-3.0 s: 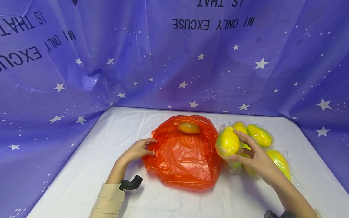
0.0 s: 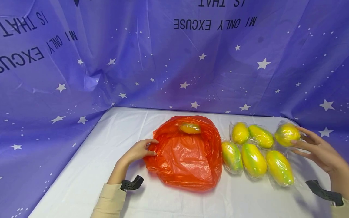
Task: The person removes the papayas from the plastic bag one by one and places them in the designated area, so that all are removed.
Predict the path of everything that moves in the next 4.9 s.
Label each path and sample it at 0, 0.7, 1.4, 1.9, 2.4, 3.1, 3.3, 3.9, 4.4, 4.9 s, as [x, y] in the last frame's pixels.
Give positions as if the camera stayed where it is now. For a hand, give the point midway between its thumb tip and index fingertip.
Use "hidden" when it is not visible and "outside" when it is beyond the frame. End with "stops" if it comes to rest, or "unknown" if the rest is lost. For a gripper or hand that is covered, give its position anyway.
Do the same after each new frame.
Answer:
right hand: [295, 135] [297, 137] [291, 140] [290, 141] [288, 140] [292, 136] [293, 134] [274, 127] [248, 126] [221, 131]

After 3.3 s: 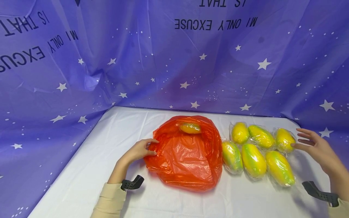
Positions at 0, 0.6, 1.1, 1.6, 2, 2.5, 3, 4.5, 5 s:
right hand: [293, 134] [274, 127] [248, 126] [221, 131] [200, 137] [194, 132] [193, 131] [191, 130] [189, 132]

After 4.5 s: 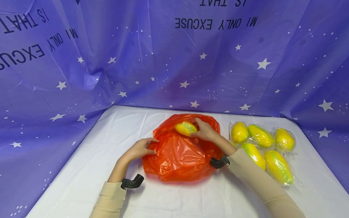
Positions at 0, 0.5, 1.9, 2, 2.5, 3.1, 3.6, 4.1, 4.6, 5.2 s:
wrapped yellow-green papaya: [186, 128] [185, 131] [191, 137] [192, 137] [197, 137] [205, 141] [212, 143] [221, 144] [233, 146] [245, 145]
right hand: [190, 130] [189, 131] [195, 137] [196, 137] [201, 137] [211, 141] [218, 143] [227, 144] [241, 146] [255, 146]

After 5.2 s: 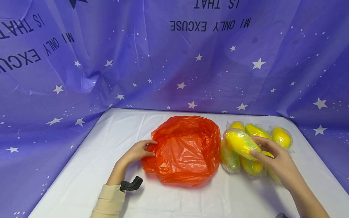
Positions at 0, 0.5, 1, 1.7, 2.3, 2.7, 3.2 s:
wrapped yellow-green papaya: [242, 144] [259, 146] [274, 149] [290, 158] [302, 165] [300, 168] [300, 168]
right hand: [252, 145] [270, 147] [286, 152] unknown

